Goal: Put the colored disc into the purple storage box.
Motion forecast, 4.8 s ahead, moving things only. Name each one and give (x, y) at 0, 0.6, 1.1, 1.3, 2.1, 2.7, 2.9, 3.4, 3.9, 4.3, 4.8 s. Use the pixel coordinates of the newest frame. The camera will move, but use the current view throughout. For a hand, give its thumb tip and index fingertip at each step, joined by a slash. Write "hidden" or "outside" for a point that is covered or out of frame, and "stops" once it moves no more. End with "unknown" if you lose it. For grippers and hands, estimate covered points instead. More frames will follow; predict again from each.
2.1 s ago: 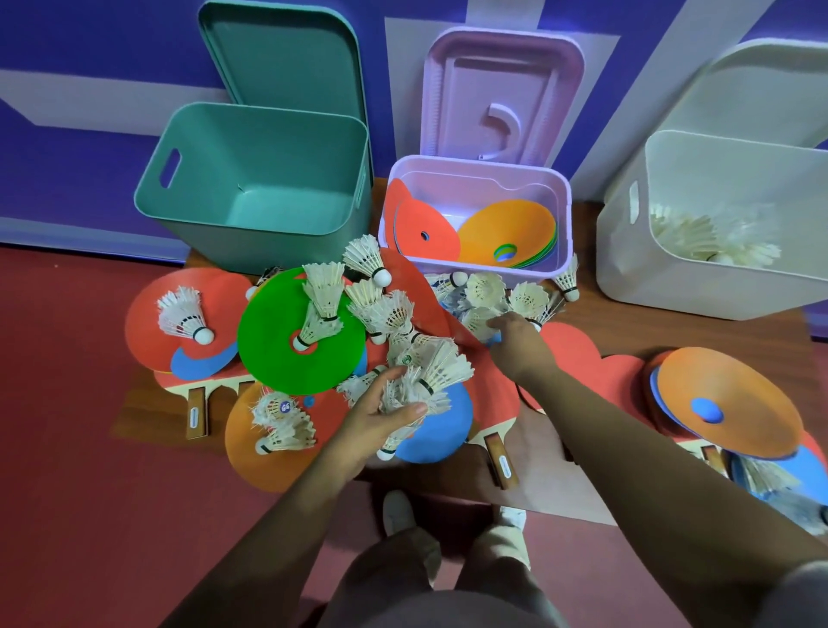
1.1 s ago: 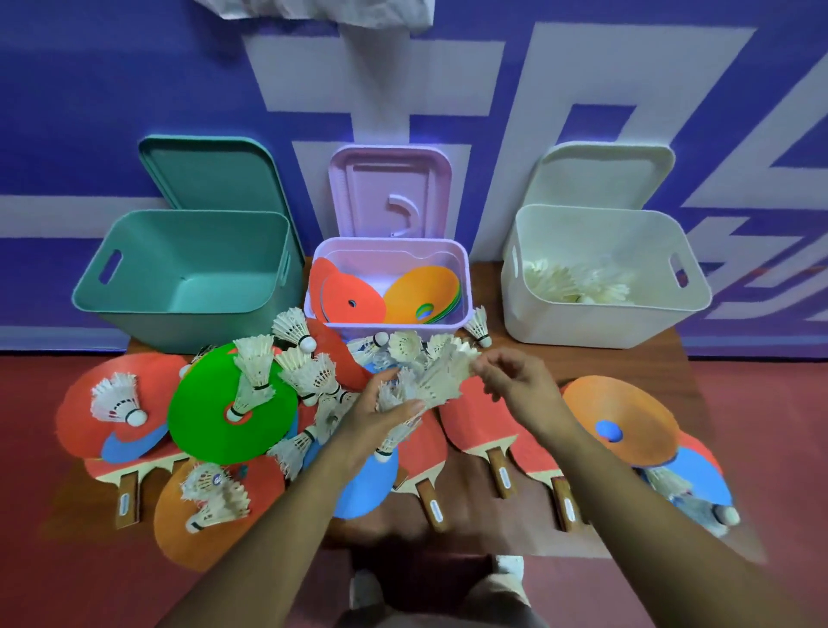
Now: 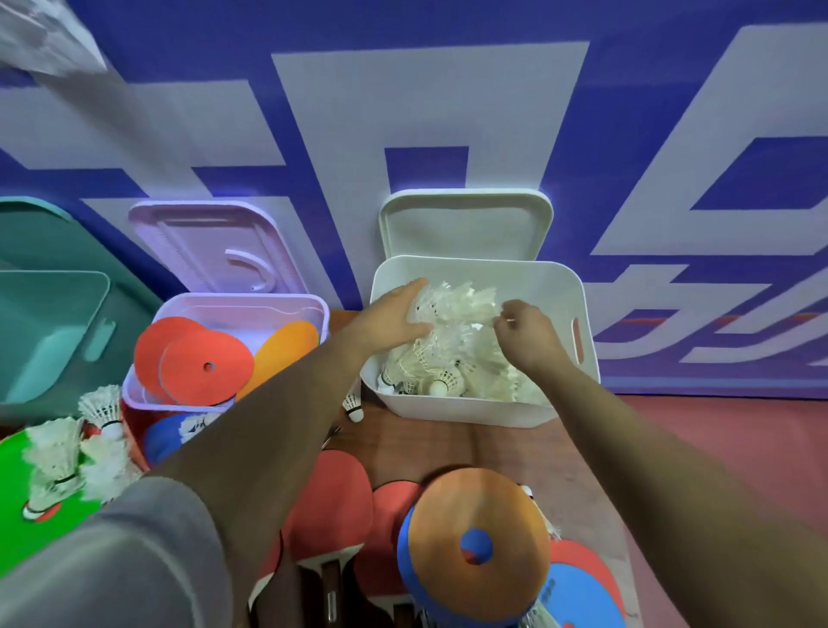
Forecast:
stack of white shuttlecocks: (455, 306) (434, 348) stops
stack of white shuttlecocks: hidden (304, 421) (304, 421) (298, 426) (290, 477) (297, 490) (295, 495) (265, 513) (264, 513) (244, 529) (242, 526)
black shuttlecock: (315, 443) (315, 443) (311, 441) (310, 441) (303, 439) (273, 465) (235, 493) (204, 517) (209, 519) (187, 538) (189, 532)
white shuttlecock: hidden hidden hidden hidden (230, 432) (230, 432) (230, 432) (230, 432) (236, 438) (217, 444) (220, 452)
left hand: (430, 324)/(425, 280) (236, 457)/(243, 448) (249, 467)/(253, 457) (232, 467)/(244, 449) (225, 518)/(223, 486) (238, 525)/(237, 494) (240, 538)/(236, 484) (204, 552)/(198, 507) (210, 555)/(202, 510) (200, 566)/(177, 529) (191, 565)/(185, 518)
right hand: (501, 320)/(503, 310) (306, 433)/(306, 424) (293, 460)/(293, 443) (302, 456)/(302, 449) (296, 450)/(316, 429) (290, 463)/(298, 468) (244, 509)/(230, 516) (257, 474)/(235, 445) (269, 462)/(275, 459) (259, 470)/(223, 453) (245, 471)/(248, 476)

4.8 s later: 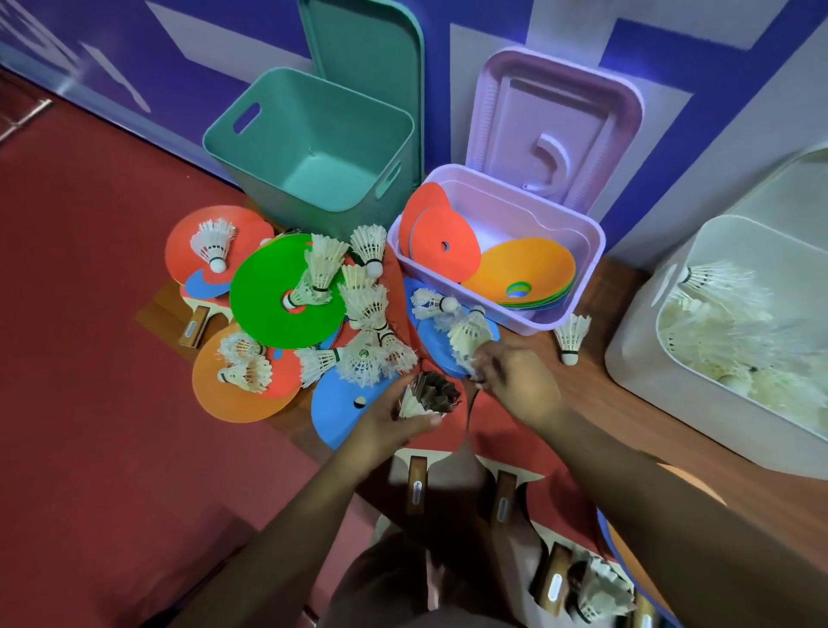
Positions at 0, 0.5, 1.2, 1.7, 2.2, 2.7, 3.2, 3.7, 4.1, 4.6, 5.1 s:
stack of white shuttlecocks: (424, 399) (467, 398) (408, 392) (394, 386) (492, 369) (780, 340) (748, 378) (744, 363) stops
black shuttlecock: (436, 391) (476, 392) (399, 399) (382, 394) (475, 373) (757, 335) (724, 370) (717, 358) stops
white shuttlecock: (470, 335) (516, 353) (418, 376) (402, 375) hidden hidden hidden hidden hidden hidden hidden
white shuttlecock: (475, 348) (475, 348) (449, 339) (445, 324) (524, 362) hidden hidden hidden hidden hidden hidden
white shuttlecock: hidden hidden hidden hidden hidden hidden hidden hidden (509, 362) (477, 347) (491, 336)
left hand: (444, 421)/(427, 376) (479, 428)/(473, 380) (422, 412)/(407, 370) (403, 411)/(397, 375) (491, 407)/(485, 349) (712, 365)/(732, 308) (669, 360)/(701, 346) (647, 336)/(668, 333) (427, 376)/(441, 372) (443, 317)/(445, 291) (435, 309)/(443, 307)
right hand: (481, 362)/(481, 367) (540, 362)/(541, 364) (470, 366)/(454, 336) (462, 342)/(456, 342) (533, 377)/(526, 377) outside (815, 387)/(826, 418) (825, 356)/(826, 344) (542, 375)/(542, 364) (476, 362)/(478, 330) (495, 360)/(497, 356)

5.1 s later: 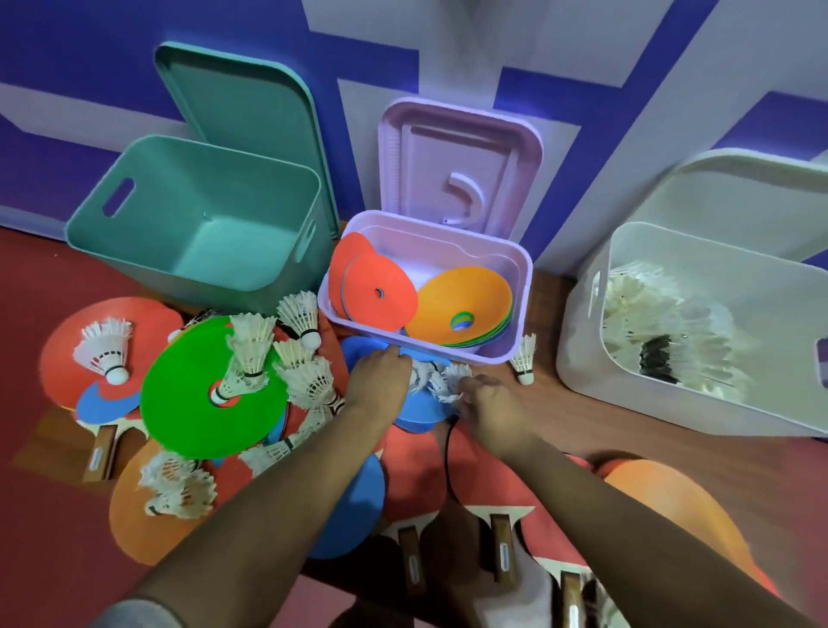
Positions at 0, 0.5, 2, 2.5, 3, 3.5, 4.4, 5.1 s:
stack of white shuttlecocks: (417, 374) (429, 378) (448, 394) (424, 403) (444, 409) (639, 400) (778, 330) (825, 347)
white shuttlecock: (452, 382) (507, 408) hidden hidden hidden hidden hidden hidden
white shuttlecock: hidden hidden (482, 397) (459, 382) (537, 383) (638, 380) hidden hidden
left hand: (387, 368)/(395, 362) (410, 411)/(408, 388) (453, 418)/(446, 384) (436, 432)/(415, 388) (441, 432)/(433, 386) (603, 424)/(597, 355) (708, 293)/(732, 286) (482, 332)/(497, 321)
right hand: (461, 404)/(461, 399) (510, 427)/(508, 414) (492, 373)/(487, 381) (459, 398)/(481, 370) (543, 395)/(549, 366) (642, 397)/(640, 392) (764, 353)/(744, 349) (614, 333)/(614, 323)

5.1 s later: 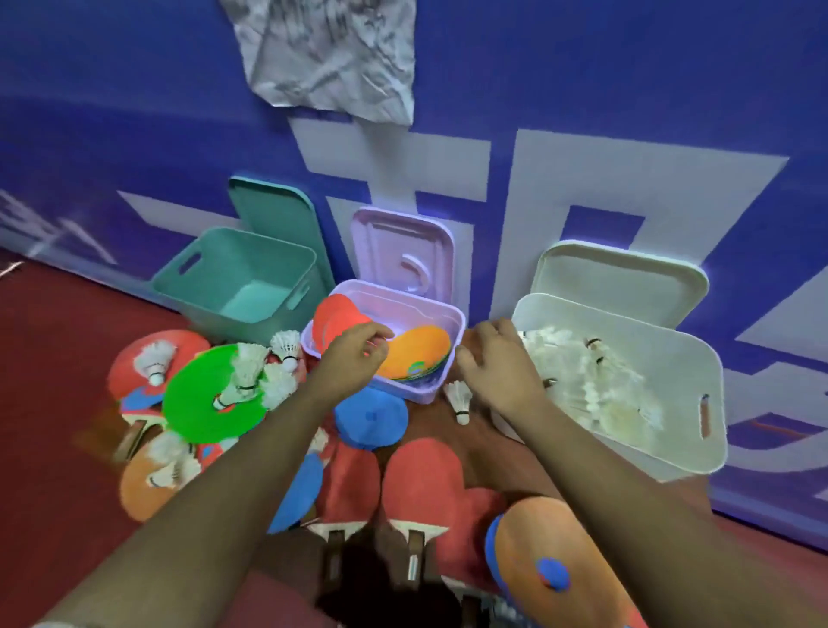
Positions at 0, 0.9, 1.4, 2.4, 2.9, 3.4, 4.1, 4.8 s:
stack of white shuttlecocks: hidden (242, 439) (215, 390) (184, 385) (178, 396) (180, 395) (180, 387) (193, 396)
white shuttlecock: hidden (274, 391) (268, 390) (201, 377) hidden hidden hidden hidden
white shuttlecock: (239, 451) (239, 451) (239, 451) (239, 451) (227, 459) (230, 395) (204, 382) hidden
white shuttlecock: hidden hidden (136, 395) (136, 395) (136, 395) (136, 395) (136, 395) (225, 396)
left hand: (381, 347)/(393, 341) (244, 445)/(257, 420) (212, 398)/(219, 382) (199, 407)/(205, 374) (179, 418)/(183, 385) (182, 419)/(183, 383) (187, 407)/(186, 381) (188, 412)/(192, 382)
right hand: (464, 352)/(472, 348) (284, 424)/(285, 430) (273, 389)/(276, 380) (195, 374)/(190, 370) (238, 456)/(206, 440) (221, 397)/(222, 395) (201, 366)/(199, 370) (285, 397)/(285, 401)

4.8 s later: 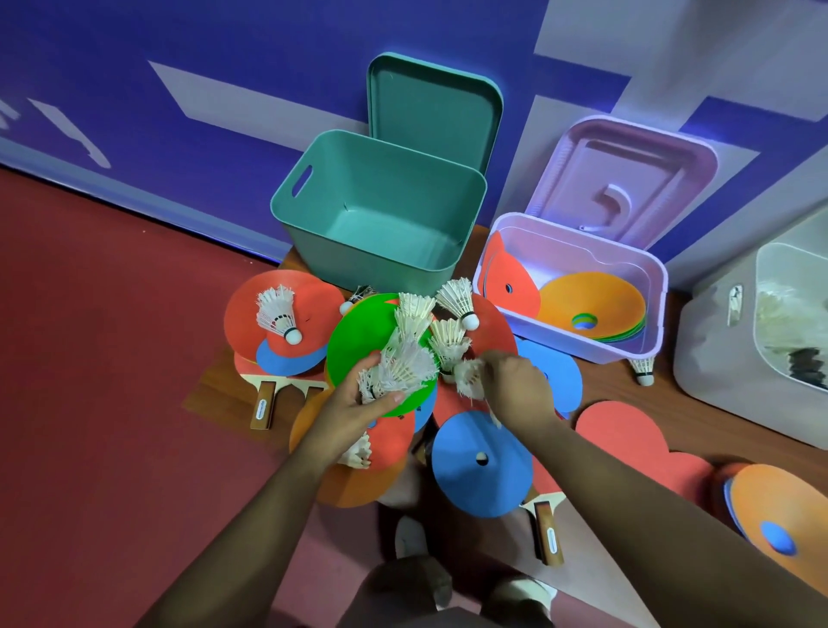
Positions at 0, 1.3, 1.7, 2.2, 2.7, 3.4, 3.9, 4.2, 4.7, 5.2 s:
stack of white shuttlecocks: (399, 373) (807, 306) outside (808, 351) hidden hidden hidden hidden hidden hidden
stack of white shuttlecocks: (448, 346) (448, 346) (448, 346) (448, 346) (448, 346) (448, 346) (452, 345) (455, 345) (440, 347) (428, 376)
white shuttlecock: hidden hidden (491, 395) (491, 395) (491, 395) (491, 395) (486, 395) (482, 396) (502, 326) (466, 353)
left hand: (403, 394)/(387, 354) (782, 335)/(763, 274) outside (757, 338)/(780, 320) (720, 320)/(723, 304) (424, 397)/(424, 380) (459, 357)/(445, 317) (460, 360)/(447, 336) (448, 371)/(439, 335) (433, 407)/(439, 339)
right hand: (494, 368)/(490, 372) outside outside outside outside (513, 413)/(514, 396) (480, 398)/(490, 379) (489, 403)/(496, 382) (506, 342)/(501, 331) (466, 363)/(450, 340)

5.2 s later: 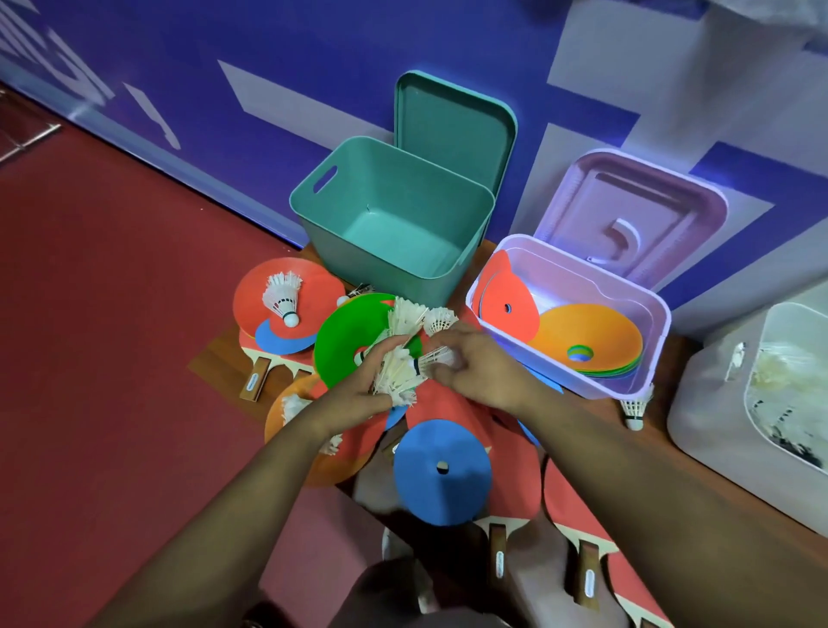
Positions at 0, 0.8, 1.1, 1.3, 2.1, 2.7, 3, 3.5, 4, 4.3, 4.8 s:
stack of white shuttlecocks: (399, 375) (367, 350) (368, 351) (372, 352) (611, 367) outside (813, 362) (814, 361) (824, 369) (824, 369) hidden
white shuttlecock: (437, 360) (377, 340) (376, 342) (381, 343) hidden hidden hidden hidden hidden hidden hidden
white shuttlecock: (440, 321) (438, 321) (440, 329) (449, 332) (629, 353) hidden hidden hidden hidden hidden hidden
left hand: (394, 405)/(412, 342) (373, 368)/(369, 336) (372, 370)/(368, 336) (380, 370)/(376, 338) (639, 421)/(619, 359) outside (801, 364)/(798, 341) (800, 351)/(813, 337) (620, 381)/(593, 354) (384, 434)/(375, 417) (272, 430)/(275, 412)
right hand: (432, 369)/(423, 344) (424, 345)/(430, 339) (450, 346)/(440, 346) (462, 335)/(456, 338) (683, 373)/(682, 372) outside outside outside (757, 380)/(757, 353) (548, 417)/(555, 388) (327, 441)/(346, 423)

